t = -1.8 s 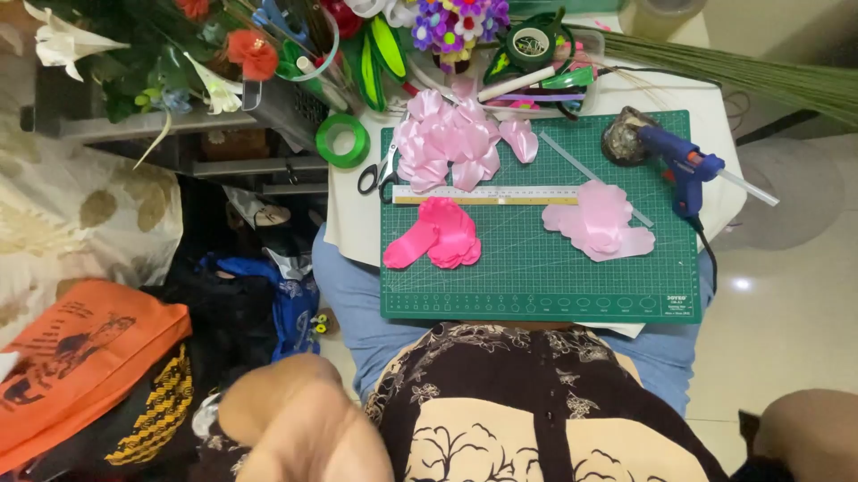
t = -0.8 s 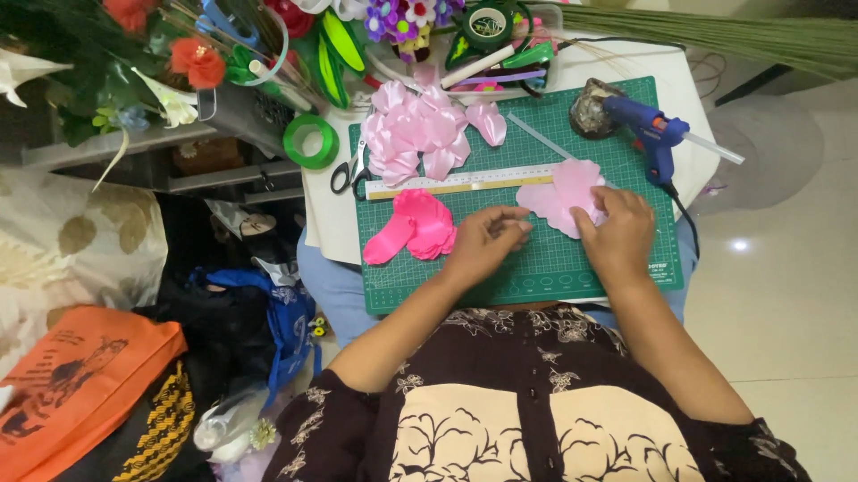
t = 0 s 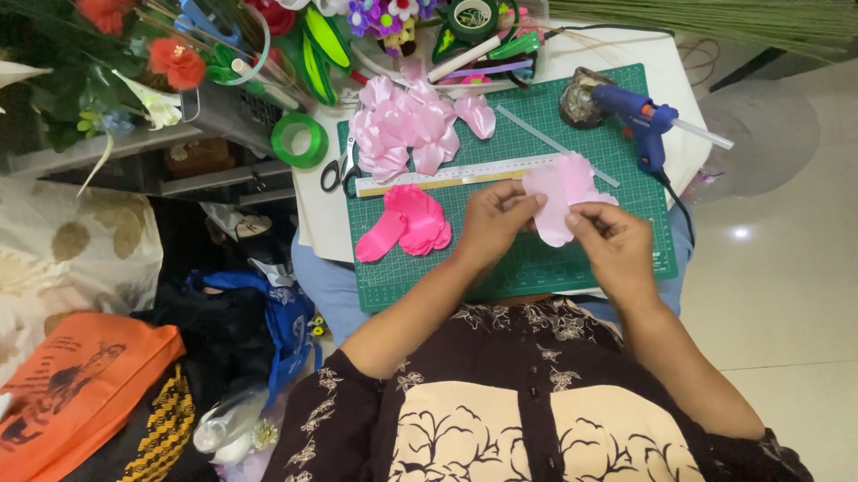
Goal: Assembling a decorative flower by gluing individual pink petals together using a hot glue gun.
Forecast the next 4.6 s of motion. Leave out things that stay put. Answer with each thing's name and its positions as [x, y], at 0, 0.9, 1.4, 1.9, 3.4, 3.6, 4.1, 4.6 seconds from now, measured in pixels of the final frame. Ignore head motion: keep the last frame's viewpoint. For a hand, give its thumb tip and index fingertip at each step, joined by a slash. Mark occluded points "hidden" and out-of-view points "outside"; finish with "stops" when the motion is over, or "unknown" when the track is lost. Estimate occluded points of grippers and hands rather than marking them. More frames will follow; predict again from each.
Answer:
light pink satin petal: [548, 208] [534, 214] [528, 218] [512, 209] stops
left hand: [542, 198]/[540, 183] [532, 219]/[532, 216] [535, 234]/[529, 223] [518, 220]/[512, 215] [521, 228]/[511, 212] [517, 226]/[507, 208] stops
right hand: [574, 213]/[569, 204] [544, 216]/[562, 216] [534, 213]/[542, 209] [522, 224]/[530, 216] [522, 222]/[532, 232] [522, 223]/[533, 234] [520, 226]/[525, 237] [518, 226]/[525, 235]

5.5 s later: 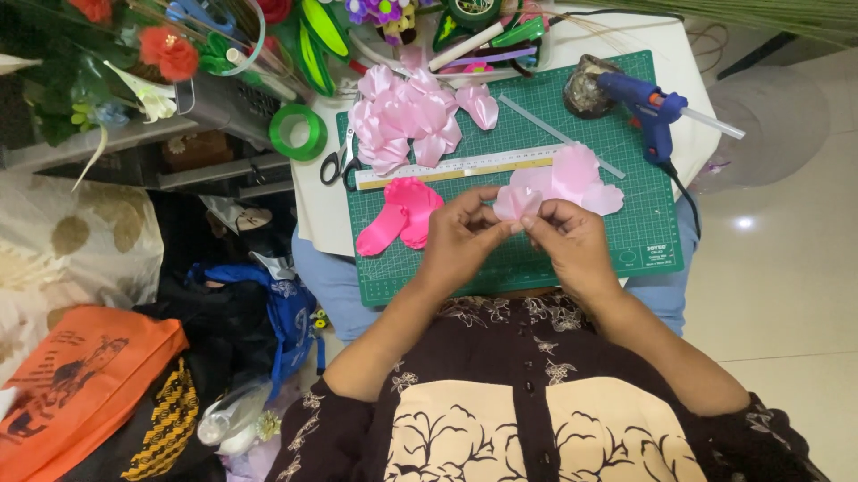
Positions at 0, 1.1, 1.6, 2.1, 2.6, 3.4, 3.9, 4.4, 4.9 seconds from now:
blue hot glue gun: [650, 106] [650, 106] [650, 106] [650, 106] [650, 106] [665, 179] [612, 221] [623, 213] [615, 219]
light pink satin petal: [516, 204] [516, 205] [507, 209] [513, 213] [487, 182] [483, 167] [482, 177] [488, 183] [488, 187]
left hand: [520, 227]/[509, 188] [507, 218]/[493, 164] [515, 222]/[473, 149] [519, 224]/[485, 156] [491, 189]/[472, 149] [490, 174]/[463, 131] [490, 186]/[462, 137] [498, 185]/[446, 120] [496, 187]/[441, 121]
right hand: [520, 218]/[529, 228] [522, 216]/[525, 227] [514, 224]/[518, 231] [524, 227]/[524, 228] [630, 136]/[656, 116] [654, 200]/[639, 182] [604, 241]/[592, 230] [623, 236]/[596, 229] [612, 241]/[589, 227]

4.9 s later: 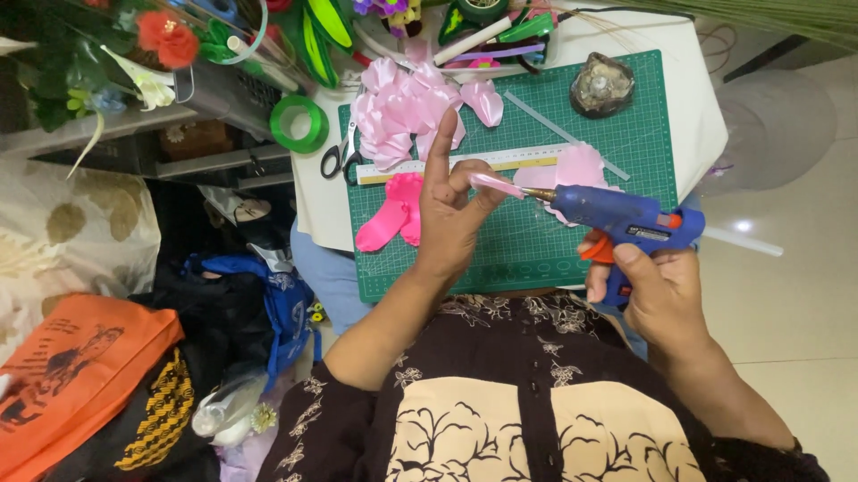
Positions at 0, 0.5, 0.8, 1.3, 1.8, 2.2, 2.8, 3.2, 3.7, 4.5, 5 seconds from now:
blue hot glue gun: [626, 221] [620, 227] [622, 244] [625, 239] [605, 245] [577, 267] [572, 272] [573, 270] [612, 232] [654, 103] [655, 99]
light pink satin petal: [495, 185] [492, 190] [489, 205] [485, 187] [482, 179] [485, 181] [488, 181] [490, 184] [482, 183] [472, 173] [472, 172]
left hand: [503, 184]/[448, 115] [502, 187]/[481, 150] [494, 198]/[437, 122] [489, 185]/[429, 120] [491, 191]/[456, 133] [492, 192]/[460, 137] [496, 193]/[463, 137] [498, 196]/[468, 138] [487, 191]/[463, 135] [478, 181]/[448, 135] [476, 180]/[448, 134]
right hand: [620, 243]/[596, 228] [612, 250]/[592, 240] [610, 268]/[594, 256] [620, 265]/[616, 255] [590, 261]/[596, 239] [570, 284]/[591, 246] [583, 268]/[583, 245] [580, 270]/[584, 243] [618, 228]/[631, 217] [642, 118]/[653, 110] [645, 114]/[646, 113]

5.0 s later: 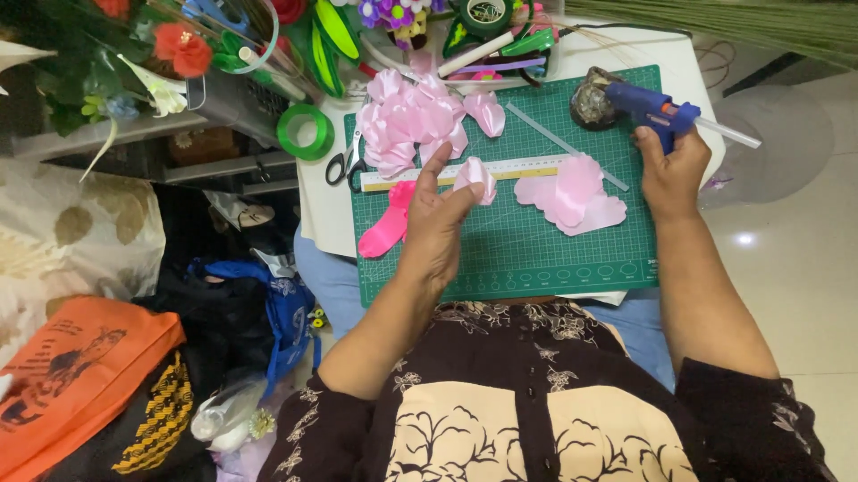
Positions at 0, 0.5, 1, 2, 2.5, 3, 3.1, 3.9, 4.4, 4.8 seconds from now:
light pink satin petal: [475, 181] [474, 180] [474, 182] [492, 201] [493, 199] [488, 198] [490, 197] [484, 167] [480, 150] [480, 150]
light pink satin petal: hidden hidden hidden hidden hidden hidden hidden [582, 191] [582, 191] [516, 216]
left hand: [479, 188]/[451, 144] [478, 186]/[450, 143] [482, 189]/[445, 141] [502, 212]/[438, 146] [502, 209]/[438, 144] [496, 206]/[437, 143] [498, 206]/[441, 143] [436, 109]/[426, 84] [482, 176]/[486, 166] [519, 204]/[521, 197]
right hand: [644, 127]/[646, 126] [635, 134]/[653, 125] [660, 175]/[668, 175] [508, 209]/[508, 216] [508, 206]/[506, 209] [507, 200]/[503, 207] [505, 199]/[505, 203] [559, 227]/[565, 215] [573, 216]/[579, 219] [536, 242]/[527, 241]

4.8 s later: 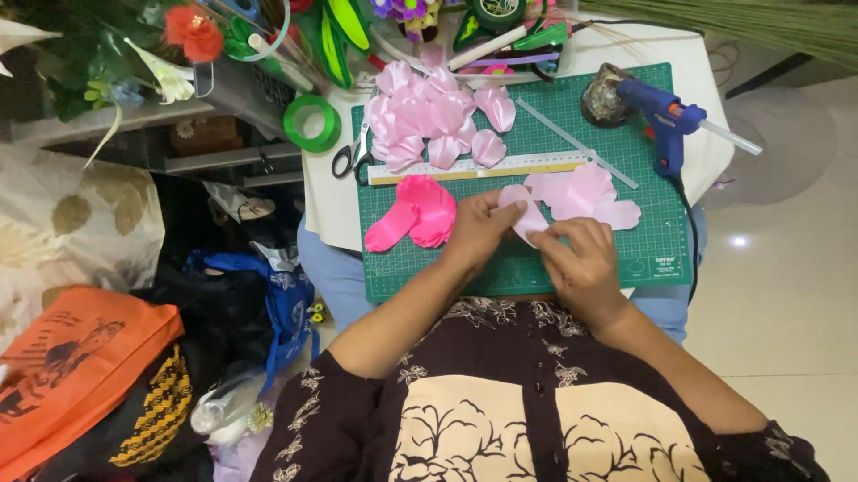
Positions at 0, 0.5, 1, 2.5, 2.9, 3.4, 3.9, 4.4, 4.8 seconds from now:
light pink satin petal: [523, 213] [537, 225] [540, 225] [534, 197] [527, 194] [523, 197] [524, 200] [523, 200] [519, 208]
left hand: [526, 202]/[527, 195] [529, 231]/[532, 172] [537, 242]/[525, 166] [528, 218]/[491, 152] [523, 214]/[489, 149] [521, 215]/[488, 154] [528, 219]/[493, 153] [532, 224]/[489, 145] [526, 220]/[492, 144]
right hand: [543, 240]/[534, 239] [541, 226]/[553, 217] [545, 219]/[562, 197] [536, 211]/[540, 215] [536, 212]/[538, 218] [529, 211]/[534, 220] [527, 211]/[534, 217] [525, 209]/[525, 210] [526, 217]/[527, 219]

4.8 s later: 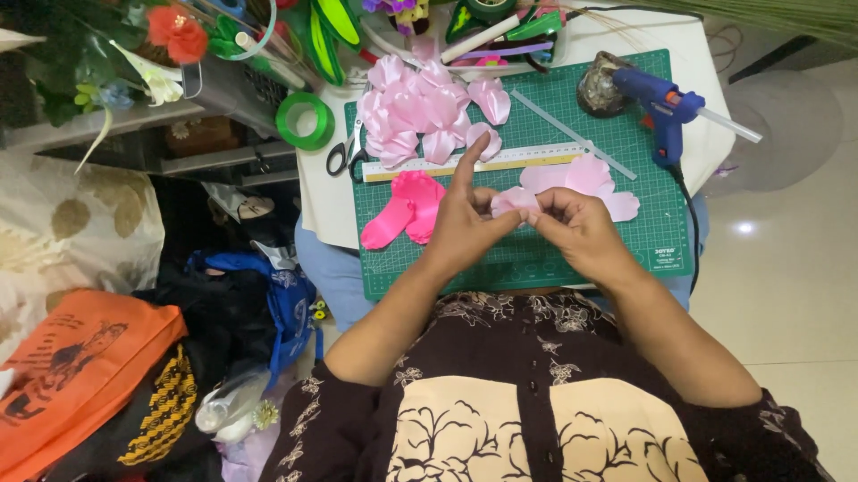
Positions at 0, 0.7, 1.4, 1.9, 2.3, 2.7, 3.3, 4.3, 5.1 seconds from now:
blue hot glue gun: [662, 103] [662, 103] [684, 107] [615, 220] [603, 224] [597, 228] [591, 259] [577, 280] [586, 256]
light pink satin petal: [515, 204] [503, 195] [482, 189] [472, 183] [473, 187] [472, 189] [466, 207] [458, 214] [463, 182]
left hand: [522, 216]/[486, 139] [510, 200]/[482, 154] [489, 194]/[479, 133] [486, 192]/[447, 111] [487, 197]/[444, 112] [486, 197]/[437, 113] [484, 207]/[416, 121] [480, 215]/[407, 124] [473, 184]/[447, 124]
right hand: [522, 213]/[522, 214] [624, 175]/[654, 160] [664, 125]/[665, 118] [594, 241]/[583, 244] [582, 243]/[574, 255] [573, 245]/[570, 261] [581, 270]/[597, 237] [579, 288]/[595, 248] [578, 269]/[590, 233]

